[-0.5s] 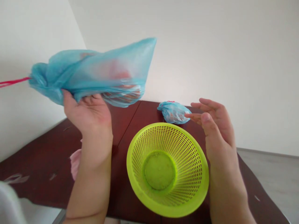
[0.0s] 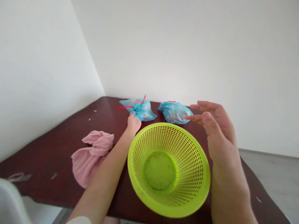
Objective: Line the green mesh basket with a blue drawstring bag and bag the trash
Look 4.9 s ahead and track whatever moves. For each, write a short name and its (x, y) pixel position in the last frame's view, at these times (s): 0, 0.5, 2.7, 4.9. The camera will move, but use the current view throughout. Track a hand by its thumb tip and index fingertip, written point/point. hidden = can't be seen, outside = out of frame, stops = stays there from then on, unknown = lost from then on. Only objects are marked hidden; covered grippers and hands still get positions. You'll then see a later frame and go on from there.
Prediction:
blue drawstring bag: (140, 110) (151, 110) (148, 112) (148, 112)
green mesh basket: (168, 169) (168, 169) (169, 171) (177, 172)
pink cloth: (91, 156) (91, 156) (172, 190) (169, 172)
left hand: (138, 108)/(142, 107) (149, 125)/(150, 121) (150, 215)/(129, 178) outside/(154, 171)
right hand: (203, 112)/(198, 105) (218, 114)/(207, 107) (173, 190)/(158, 189) (168, 167)/(154, 163)

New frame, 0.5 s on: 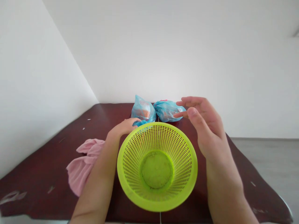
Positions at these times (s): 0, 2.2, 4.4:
green mesh basket: (157, 167) (159, 169) (166, 168)
pink cloth: (84, 165) (162, 186) (159, 169)
left hand: (142, 127)/(142, 123) (140, 213)/(119, 181) outside/(143, 171)
right hand: (188, 108)/(182, 103) (164, 187)/(150, 188) (157, 165)/(142, 163)

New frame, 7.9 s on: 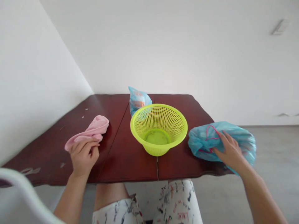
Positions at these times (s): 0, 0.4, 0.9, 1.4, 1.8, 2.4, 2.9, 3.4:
blue drawstring bag: (222, 142) (202, 149) (200, 156) (195, 157) (192, 155) (197, 155) stops
left hand: (96, 145)/(100, 147) (152, 182)/(159, 182) (170, 167)/(172, 169) (161, 168)/(160, 172) (152, 166)/(154, 167) (166, 166)/(169, 167) (156, 165)/(160, 166) (142, 158)/(145, 158)
right hand: (213, 145)/(217, 133) (206, 155)/(200, 148) (186, 168)/(182, 167) (184, 166)/(180, 167) (197, 158)/(195, 156) (181, 165)/(178, 160) (177, 164)/(176, 159) (181, 161)/(183, 170)

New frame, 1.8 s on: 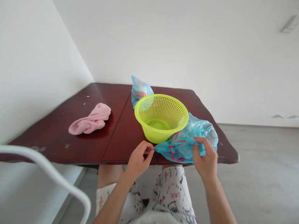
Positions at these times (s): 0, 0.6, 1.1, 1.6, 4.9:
blue drawstring bag: (192, 139) (196, 139) (197, 140) (196, 139) (181, 158)
left hand: (152, 150)/(154, 151) (165, 151)/(168, 152) (156, 150)/(160, 151) (144, 143)/(146, 143) unknown
right hand: (194, 145)/(192, 143) (179, 150)/(177, 145) (176, 149)/(175, 145) (179, 147)/(181, 155) (204, 141)/(198, 144)

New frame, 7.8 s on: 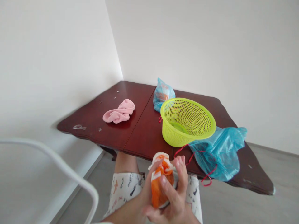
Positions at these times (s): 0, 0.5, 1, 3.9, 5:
blue drawstring bag: (163, 95) (163, 95) (163, 95) (130, 150) (164, 172)
white and orange plastic bag: (162, 179) (167, 175) (161, 178) (145, 98) (145, 98)
right hand: (145, 203)/(158, 178) (166, 177)/(167, 173) (169, 167)/(165, 157) unknown

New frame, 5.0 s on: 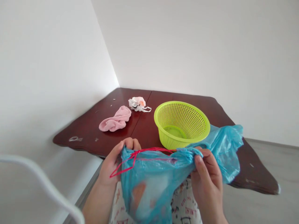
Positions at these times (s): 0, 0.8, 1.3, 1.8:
blue drawstring bag: (154, 182) (177, 197) (166, 198) (180, 196)
left hand: (123, 141)/(126, 156) (144, 183)/(147, 176) (149, 160)/(148, 160) (151, 159)/(150, 161)
right hand: (197, 155)/(193, 156) (238, 160)/(228, 161) (184, 178)/(186, 175) (255, 162)/(251, 168)

